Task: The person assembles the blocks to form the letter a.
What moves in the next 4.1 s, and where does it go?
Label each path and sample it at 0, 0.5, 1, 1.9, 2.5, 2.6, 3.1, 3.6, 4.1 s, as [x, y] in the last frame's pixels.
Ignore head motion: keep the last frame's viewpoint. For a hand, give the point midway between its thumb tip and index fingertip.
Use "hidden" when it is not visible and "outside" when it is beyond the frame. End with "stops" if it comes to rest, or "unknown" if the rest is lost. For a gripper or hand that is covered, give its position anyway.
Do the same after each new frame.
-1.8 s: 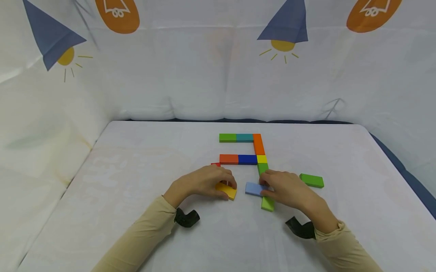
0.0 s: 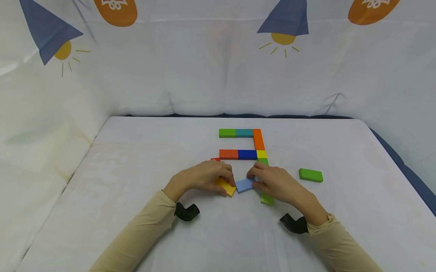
lime green square block: [267, 199] [267, 199] [267, 199] [267, 197] [267, 196] [267, 196] [263, 188] stops
left hand: [231, 194] [230, 195] [232, 194] [245, 188] stops
right hand: [251, 186] [250, 186] [250, 186] [265, 196] [265, 201] [265, 201] [262, 192] stops

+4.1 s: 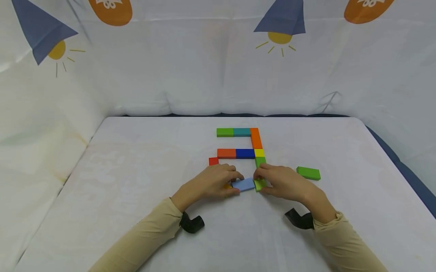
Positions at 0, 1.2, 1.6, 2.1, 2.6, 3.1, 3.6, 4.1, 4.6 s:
left hand: [242, 189] [241, 191] [240, 191] [241, 191] [231, 186] [218, 186] stops
right hand: [260, 190] [258, 188] [257, 186] [259, 183] [260, 181] [257, 187] [250, 191] stops

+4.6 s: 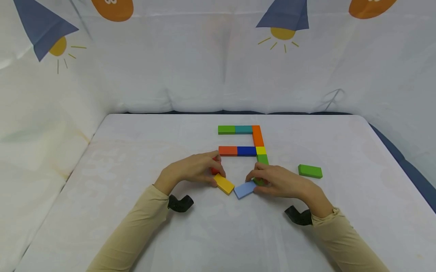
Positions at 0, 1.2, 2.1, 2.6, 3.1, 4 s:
left hand: [221, 184] [216, 161] [215, 162] [214, 160] [211, 153] [250, 179]
right hand: [252, 190] [252, 191] [251, 191] [251, 191] [258, 182] [289, 166]

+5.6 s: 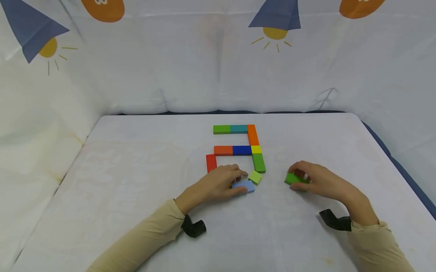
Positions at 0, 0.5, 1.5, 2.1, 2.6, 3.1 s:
green rectangular block: [296, 180] [285, 186] [279, 189] [276, 188] [273, 187] [272, 186]
right hand: [293, 183] [281, 190] [275, 192] [271, 190] [268, 189] [267, 188]

